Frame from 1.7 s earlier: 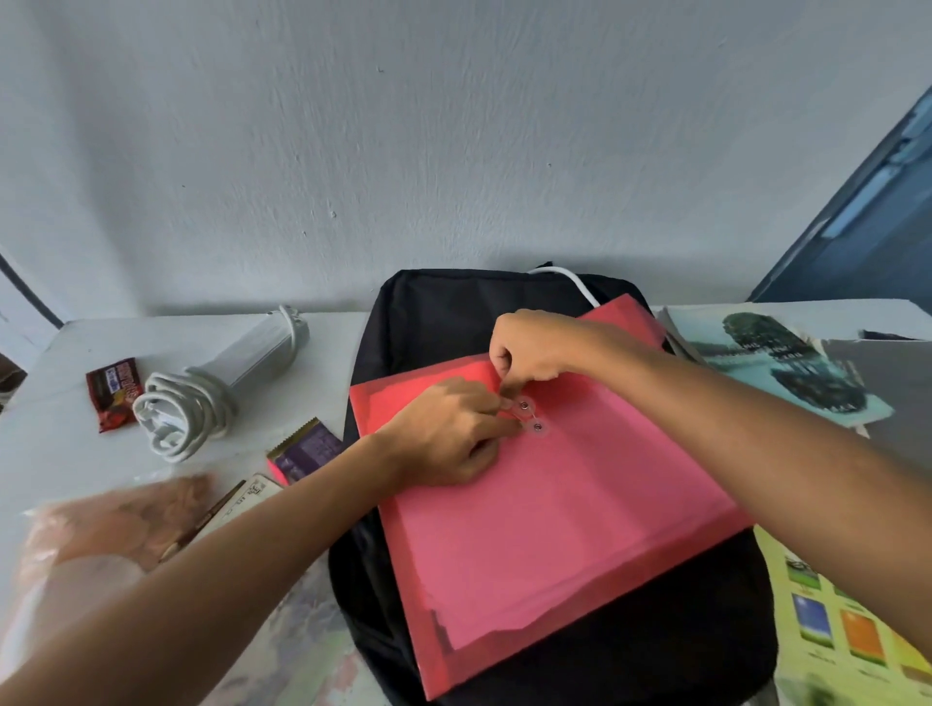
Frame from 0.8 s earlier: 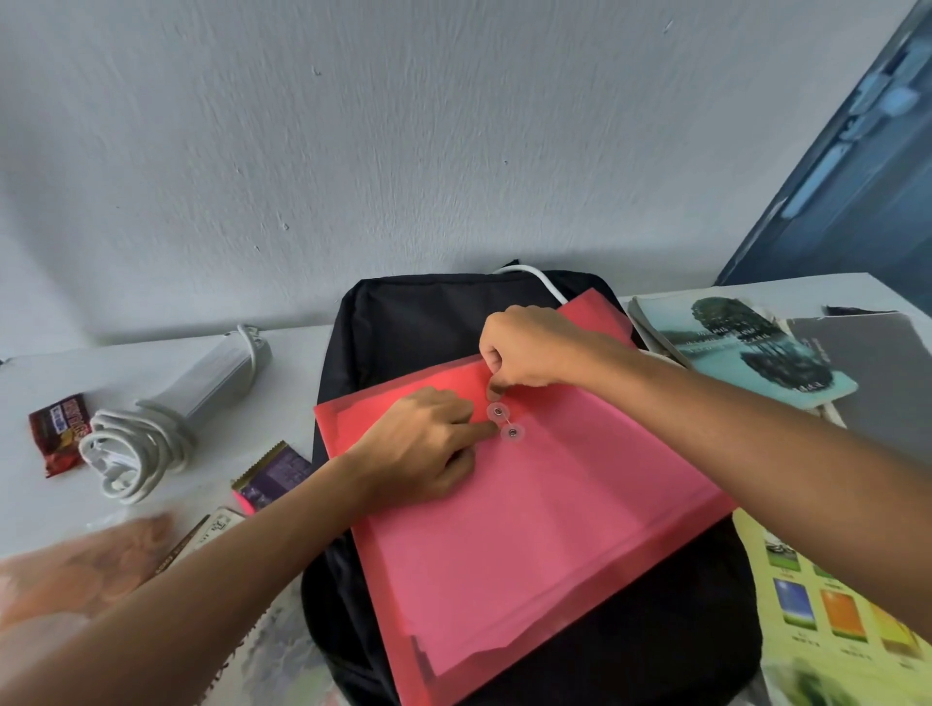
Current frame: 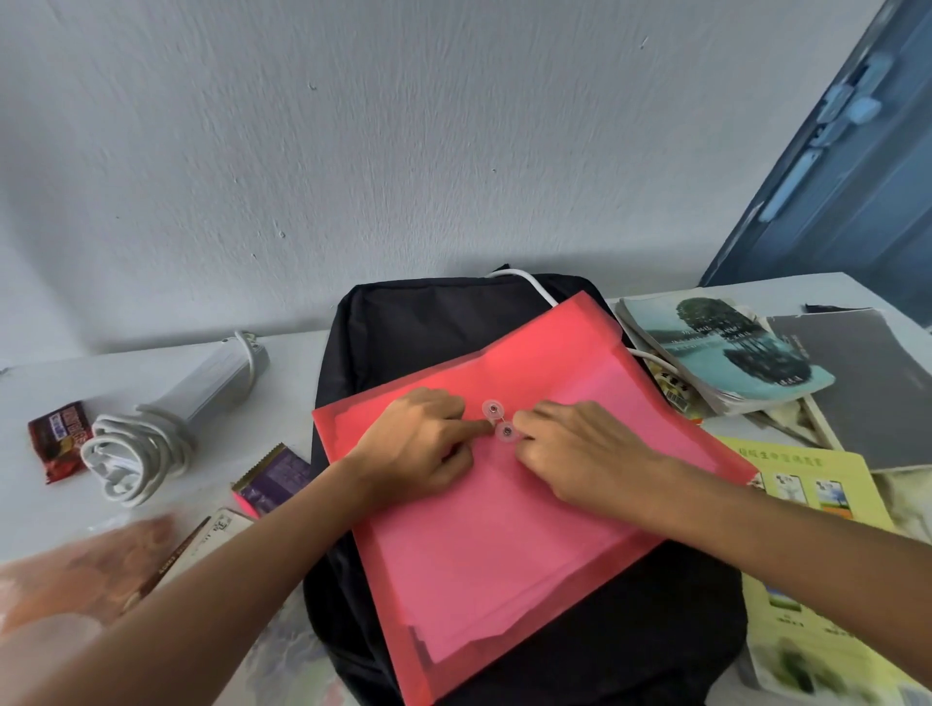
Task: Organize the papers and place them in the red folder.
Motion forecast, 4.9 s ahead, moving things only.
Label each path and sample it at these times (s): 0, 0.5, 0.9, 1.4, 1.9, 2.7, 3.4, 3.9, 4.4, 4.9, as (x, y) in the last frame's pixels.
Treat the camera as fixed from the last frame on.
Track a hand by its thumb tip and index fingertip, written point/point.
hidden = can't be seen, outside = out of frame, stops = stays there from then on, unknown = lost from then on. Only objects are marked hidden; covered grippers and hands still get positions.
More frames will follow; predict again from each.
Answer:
left hand: (467, 439)/(492, 431) (467, 437)/(440, 416) (470, 438)/(436, 435) (471, 439)/(492, 429) (470, 441)/(494, 430) (468, 446)/(443, 416) (469, 440)/(450, 420) (468, 441)/(449, 421) (472, 444)/(441, 414) (472, 444)/(440, 420)
right hand: (543, 444)/(555, 460) (487, 417)/(486, 421) (455, 402)/(459, 398) (495, 388)/(501, 380) (546, 420)/(552, 430) (479, 411)/(469, 422) (517, 399)/(517, 403) (528, 431)/(533, 441) (480, 409)/(478, 421) (513, 383)/(505, 398)

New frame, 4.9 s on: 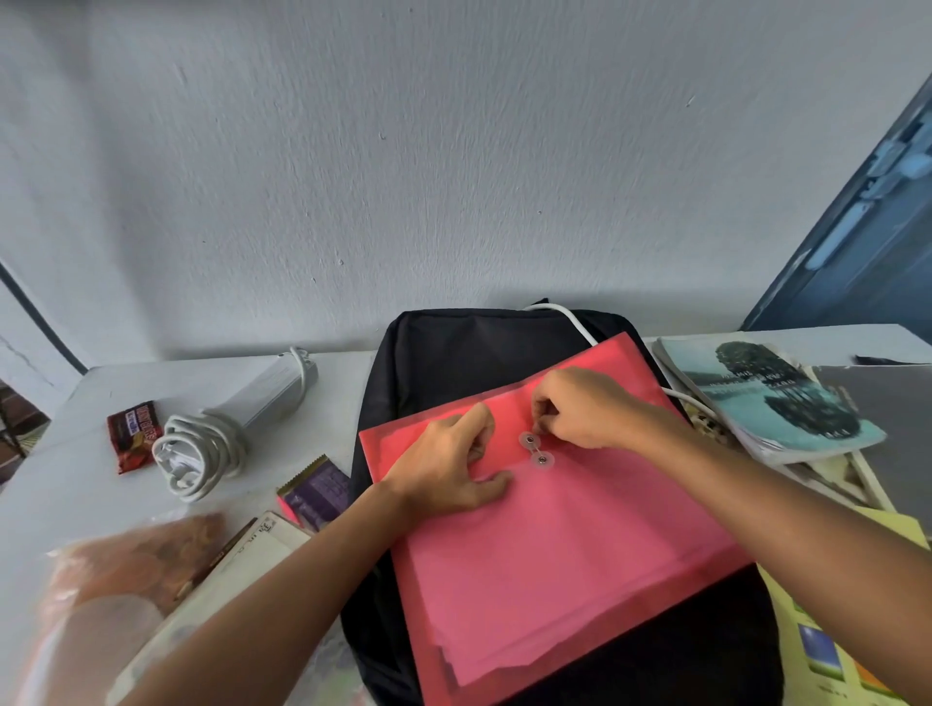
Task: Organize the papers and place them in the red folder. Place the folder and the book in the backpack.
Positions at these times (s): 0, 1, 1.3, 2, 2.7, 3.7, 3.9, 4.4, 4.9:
red plastic folder: (556, 521) (623, 513) (782, 560) outside outside hidden hidden outside outside
black backpack: (612, 662) (612, 662) (612, 662) (612, 662) (507, 554) (588, 682) (590, 682) (583, 704) outside
left hand: (503, 472)/(474, 445) (538, 353)/(570, 343) (662, 329)/(701, 296) outside (551, 356)/(540, 397) (716, 442)/(741, 387) (711, 453)/(739, 407) (747, 530)/(775, 512) (753, 525)/(784, 516)
right hand: (547, 414)/(537, 428) (754, 399)/(730, 377) (881, 578)/(799, 472) outside outside outside outside outside (639, 625)/(647, 567)

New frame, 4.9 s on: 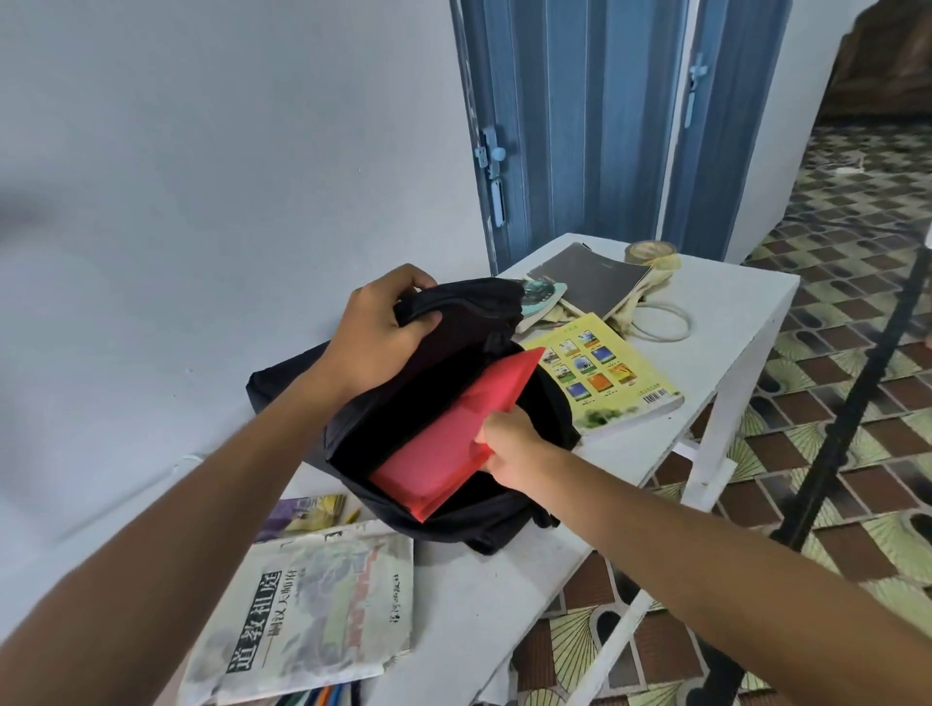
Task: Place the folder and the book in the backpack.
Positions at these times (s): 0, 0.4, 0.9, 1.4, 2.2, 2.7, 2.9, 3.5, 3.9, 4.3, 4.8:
black backpack: (415, 415) (418, 415) (421, 420) (427, 414) (444, 403) (443, 407) (437, 412) (420, 427) (419, 396) (454, 396) (434, 392)
yellow book: (597, 371) (597, 371) (597, 371) (597, 371) (589, 374) (579, 358) (584, 337) (545, 390) (496, 445) (444, 416) (409, 424)
left hand: (435, 315)/(436, 303) (435, 317)/(440, 308) (440, 339)/(442, 330) (411, 345)/(410, 336) (419, 350)/(420, 341) (418, 349)/(421, 340) (416, 348)/(417, 339) (412, 334)/(414, 322) (403, 303)/(404, 294) (417, 293)/(425, 287) (383, 289)/(393, 279)
right hand: (483, 430)/(478, 407) (470, 433)/(460, 427) (487, 449)/(475, 442) (549, 393)/(559, 409) (608, 375)/(630, 357) (594, 345)/(603, 331) (597, 317)/(608, 298) (590, 366)/(563, 343) (530, 408)/(508, 397) (467, 386)/(467, 382) (452, 443)/(405, 428)

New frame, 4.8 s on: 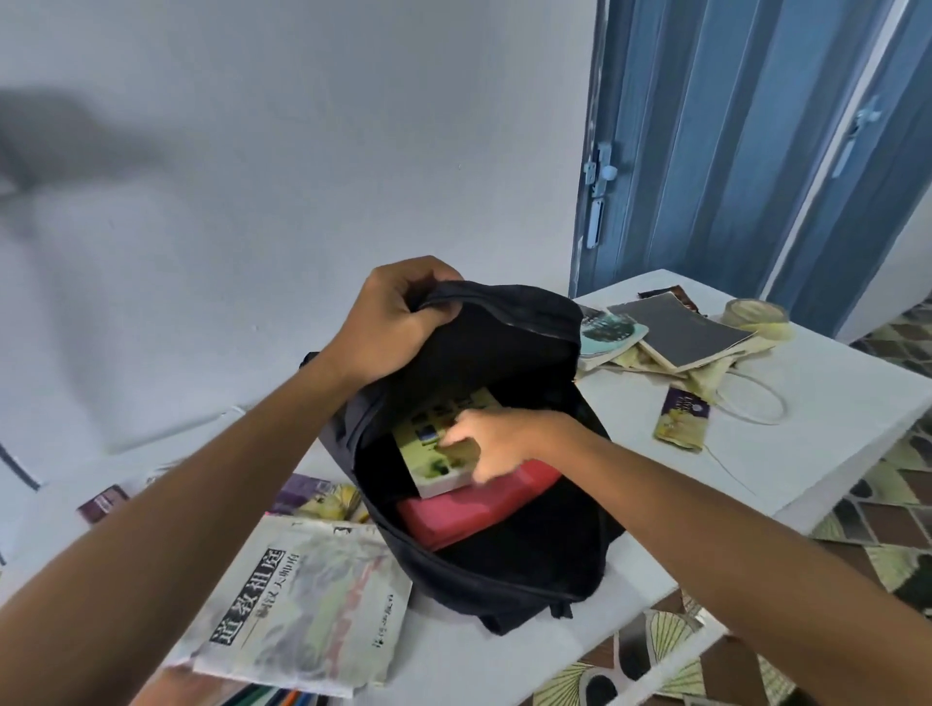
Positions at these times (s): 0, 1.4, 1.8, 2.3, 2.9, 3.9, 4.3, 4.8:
black backpack: (473, 451) (472, 456) (486, 447) (487, 459) (468, 410) (491, 410) (482, 425) (481, 433)
yellow book: (444, 440) hidden hidden hidden (466, 401) hidden hidden hidden
teal book with trees on the cover: (606, 333) (606, 333) (599, 318) (597, 267) (566, 433) (451, 402) stops
left hand: (450, 304)/(463, 297) (461, 333)/(472, 326) (459, 346)/(468, 341) (457, 358)/(458, 353) (436, 263)/(450, 249) (457, 260)/(473, 247) (440, 271)/(454, 259) (458, 298)/(464, 289)
right hand: (483, 474)/(440, 443) (596, 334)/(582, 331) (597, 340)/(597, 353) (607, 292)/(610, 281) (619, 368)/(565, 373) (426, 404)/(422, 406) (491, 419)/(494, 436) (676, 352)/(676, 360)

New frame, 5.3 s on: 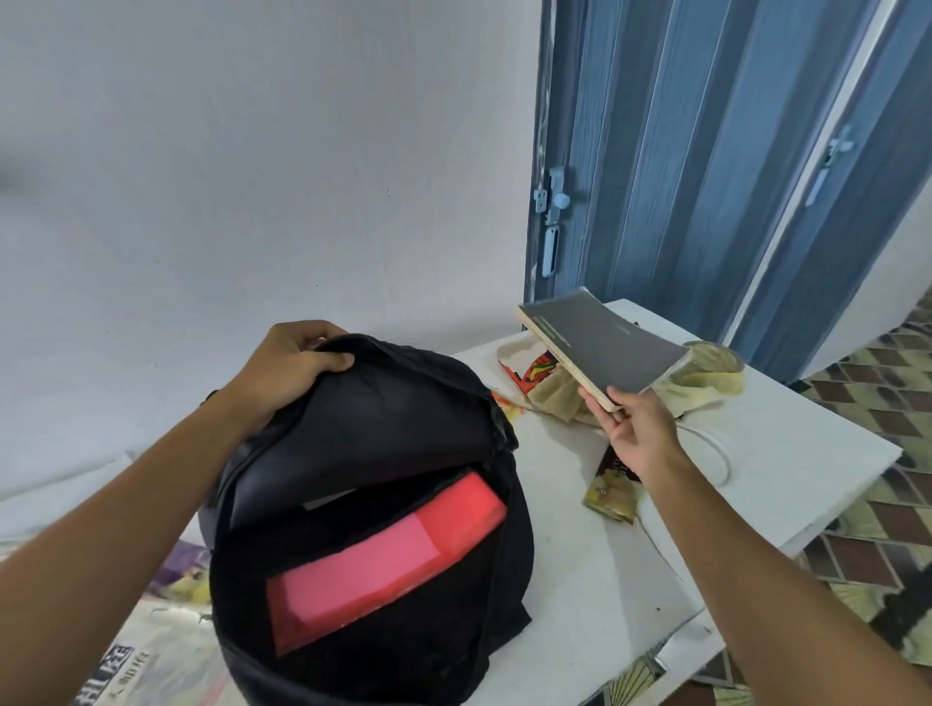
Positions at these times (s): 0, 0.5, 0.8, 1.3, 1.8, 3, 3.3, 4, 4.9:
black backpack: (371, 517) (346, 495) (362, 498) (358, 507) (357, 506) (359, 564) (359, 562) (374, 562) (379, 560)
gray book: (600, 345) (435, 528) (415, 477) (405, 457) (375, 439) (322, 503) stops
white book with Chinese title: (160, 662) (160, 662) (160, 662) (160, 662) (160, 662) (160, 662) (160, 662) (186, 700) (191, 683)
left hand: (351, 359)/(358, 354) (325, 327)/(333, 313) (319, 299)/(332, 283) (310, 296)/(326, 282) (320, 303)/(335, 289) (306, 463)/(331, 398) (78, 663)/(56, 624) outside outside
right hand: (602, 393)/(608, 376) (534, 486)/(501, 473) (505, 490)/(478, 479) (487, 493)/(468, 483) (361, 452)/(365, 437) (410, 374)/(342, 446) (363, 456)/(347, 413) (353, 431)/(332, 394) (334, 431)/(312, 389)

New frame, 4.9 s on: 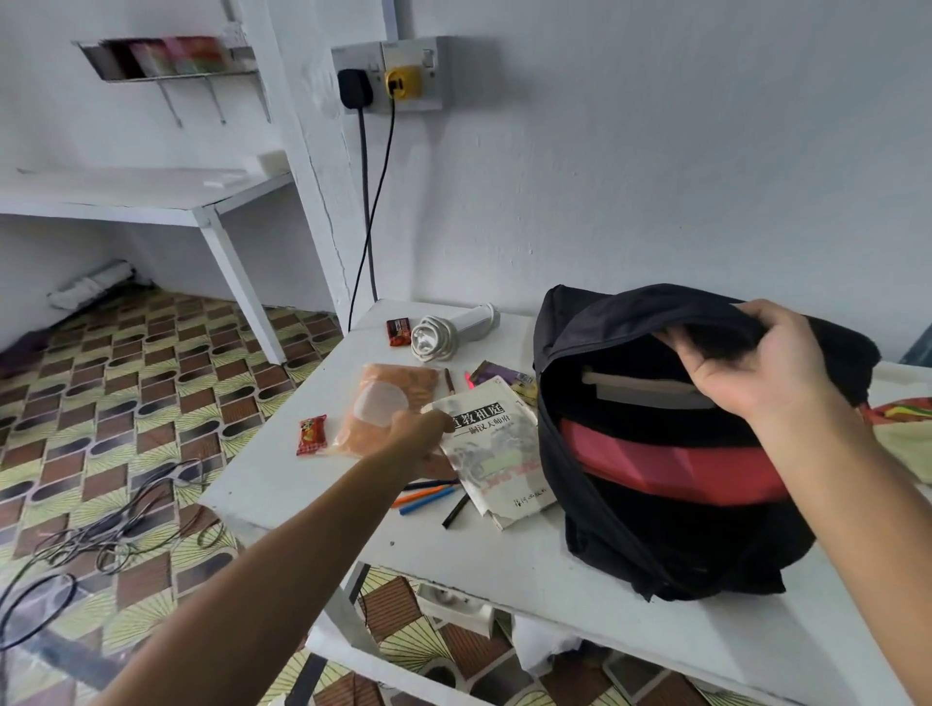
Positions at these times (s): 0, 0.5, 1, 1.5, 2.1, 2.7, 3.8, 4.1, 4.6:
black backpack: (684, 437) (688, 435) (695, 426) (713, 410) (685, 435) (687, 415) (685, 414) (677, 424) (663, 436)
white book with Chinese title: (495, 448) (496, 436) (491, 384) (566, 450) (674, 395) (650, 370) (671, 374) (654, 361) hidden
left hand: (453, 436)/(443, 427) (472, 423)/(466, 408) (466, 352)/(482, 355) (543, 397)/(580, 404) (609, 376)/(614, 365) (637, 331)/(625, 329) (643, 397)/(642, 380) (612, 398)/(623, 404) (624, 377)/(649, 373)
right hand: (718, 316)/(690, 290) (712, 314)/(686, 289) (712, 278)/(685, 261) (714, 248)/(696, 232) (731, 266)/(749, 241) (745, 247)/(757, 225) (744, 252)/(735, 230) (703, 309)/(703, 291) (697, 362)/(642, 411)

